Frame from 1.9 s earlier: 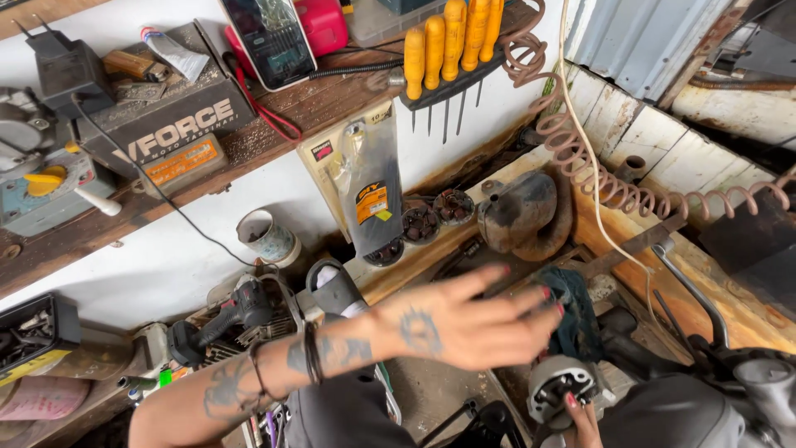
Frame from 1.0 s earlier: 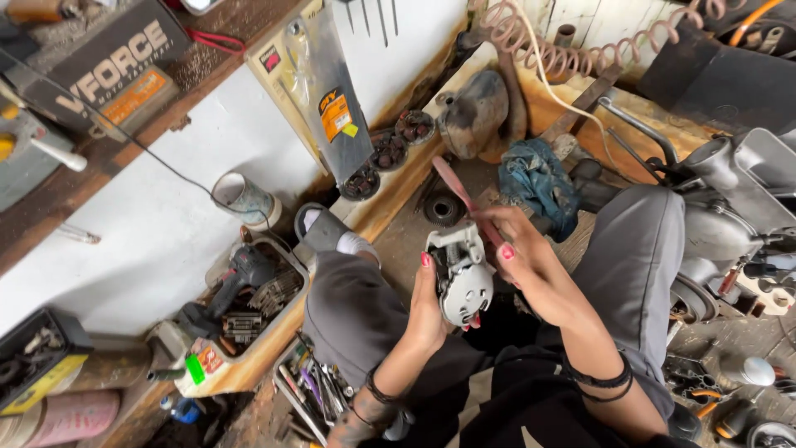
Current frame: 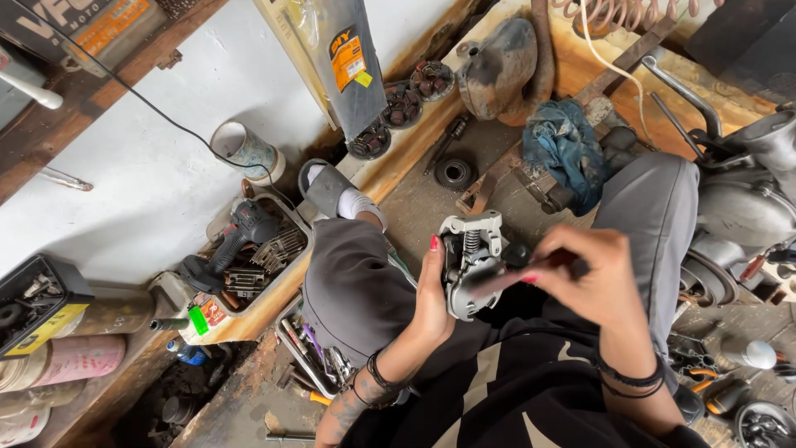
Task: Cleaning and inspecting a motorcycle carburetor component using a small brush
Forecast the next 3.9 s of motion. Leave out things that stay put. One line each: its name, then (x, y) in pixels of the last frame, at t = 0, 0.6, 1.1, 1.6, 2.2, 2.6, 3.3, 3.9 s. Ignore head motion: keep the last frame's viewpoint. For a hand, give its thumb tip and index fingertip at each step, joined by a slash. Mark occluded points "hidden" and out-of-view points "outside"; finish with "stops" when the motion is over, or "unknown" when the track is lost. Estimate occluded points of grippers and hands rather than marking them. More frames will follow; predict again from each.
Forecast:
silver metal engine part with toothed disc and spring: (471, 264) (462, 260) (457, 260) (455, 256) (457, 258) (447, 260) (466, 240) (450, 249)
small pink-handled brush: (522, 273) (517, 269) (517, 270) (504, 267) (507, 288) (515, 265) (518, 286) (521, 269)
left hand: (434, 238)/(458, 243) (426, 230)/(456, 229) (421, 230)/(455, 225) (439, 222)/(476, 212) (432, 230)/(466, 227) (405, 232)/(446, 227) (448, 276)/(439, 203) (466, 302)/(444, 233)
right hand: (522, 273)/(540, 267) (516, 264)/(533, 247) (518, 267)/(534, 252) (513, 259)/(505, 255) (510, 286)/(511, 293) (526, 271)/(516, 244) (521, 305)/(519, 288) (549, 278)/(531, 263)

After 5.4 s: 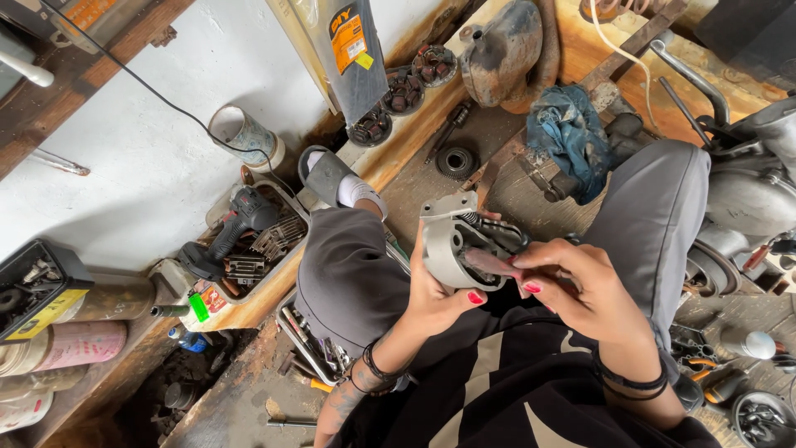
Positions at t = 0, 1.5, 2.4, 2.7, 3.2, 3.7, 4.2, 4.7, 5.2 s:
silver metal engine part with toothed disc and spring: (465, 243) (462, 245) (445, 260) (446, 238) (423, 258) (446, 255) (454, 249) stops
small pink-handled brush: (516, 270) (525, 254) (537, 261) (546, 243) (501, 284) (505, 277) (517, 266) (493, 290) (507, 271)
left hand: (485, 296)/(463, 208) (493, 300)/(452, 215) (483, 318)/(426, 226) (448, 286)/(436, 212) (386, 255)/(443, 218) (417, 215)/(460, 220) (418, 215)/(459, 190) (414, 217)/(458, 203) (416, 217)/(453, 203)
right hand: (531, 278)/(515, 263) (535, 263)/(533, 248) (539, 268)/(537, 263) (554, 256)/(550, 255) (512, 283)/(499, 285) (511, 275)/(498, 282) (521, 270)/(512, 275) (499, 287)/(496, 292) (518, 277)/(514, 273)

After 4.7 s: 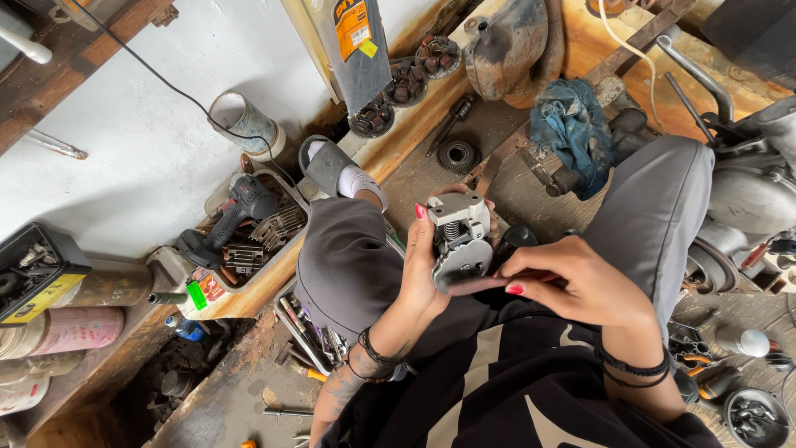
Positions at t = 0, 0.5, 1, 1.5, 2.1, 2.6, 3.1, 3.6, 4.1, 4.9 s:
small pink-handled brush: (500, 281) (514, 263) (516, 255) (492, 281) (525, 265) (523, 265) (501, 274) (501, 274) (510, 254) (494, 277)
right hand: (506, 278)/(502, 284) (525, 269)/(520, 265) (529, 257)/(519, 261) (498, 276)/(491, 284) (537, 273)/(528, 267) (536, 272)/(528, 267) (508, 271)/(504, 282) (509, 269)/(503, 279) (520, 253)/(510, 260) (500, 275)/(495, 284)

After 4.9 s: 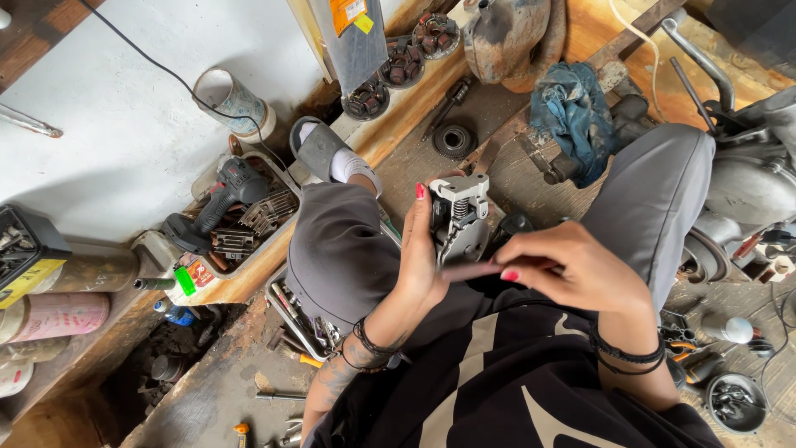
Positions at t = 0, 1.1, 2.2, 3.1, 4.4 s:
small pink-handled brush: (495, 268) (510, 258) (504, 254) (506, 241) (520, 237)
right hand: (501, 265)/(496, 274) (520, 255)/(513, 264) (515, 255)/(501, 246) (518, 240)/(508, 242) (531, 236)/(525, 233)

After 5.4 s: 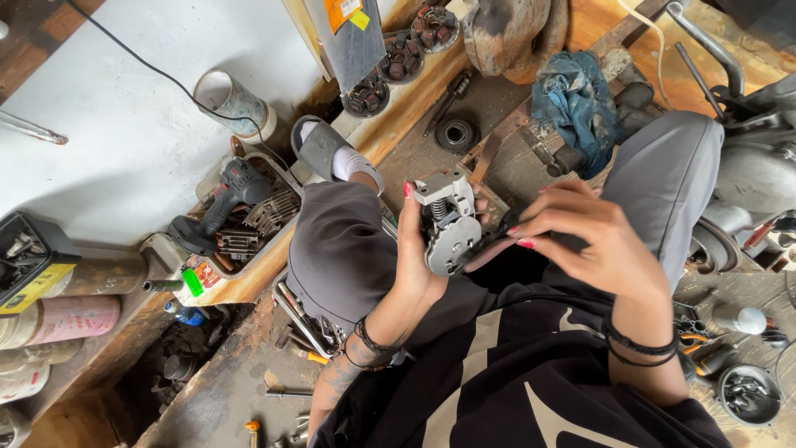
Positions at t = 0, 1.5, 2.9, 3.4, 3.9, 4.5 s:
small pink-handled brush: (511, 241) (501, 242) (508, 227) (514, 225) (502, 236) (494, 240)
right hand: (522, 240)/(517, 243) (511, 238)/(504, 240) (516, 228)/(512, 228) (521, 224)/(520, 226) (506, 237)/(506, 240) (498, 241)/(499, 243)

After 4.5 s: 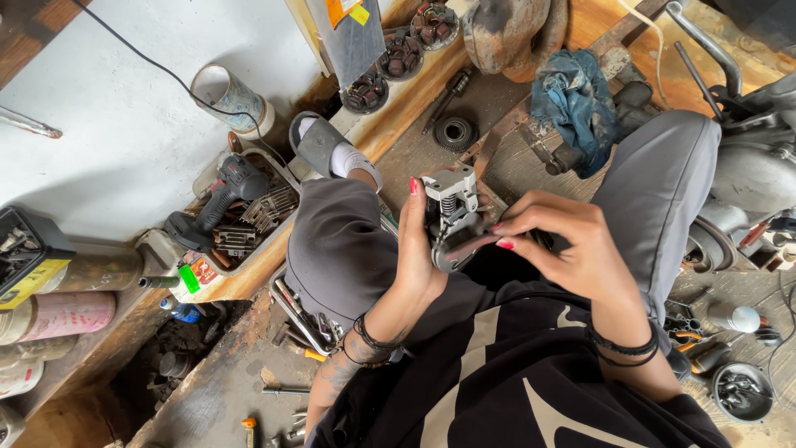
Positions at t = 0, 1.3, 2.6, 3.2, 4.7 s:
silver metal engine part with toothed disc and spring: (453, 218) (438, 218) (433, 221) (437, 222) (443, 215)
small pink-handled brush: (494, 236) (516, 240) (494, 256) (500, 257) (501, 225)
left hand: (415, 180)/(453, 175) (413, 188)/(453, 172) (388, 196)/(421, 171) (390, 198)/(428, 175) (399, 175)/(439, 174)
right hand: (498, 237)/(499, 239) (526, 246)/(520, 240) (495, 264)/(492, 255) (505, 262)/(502, 258) (510, 223)/(495, 224)

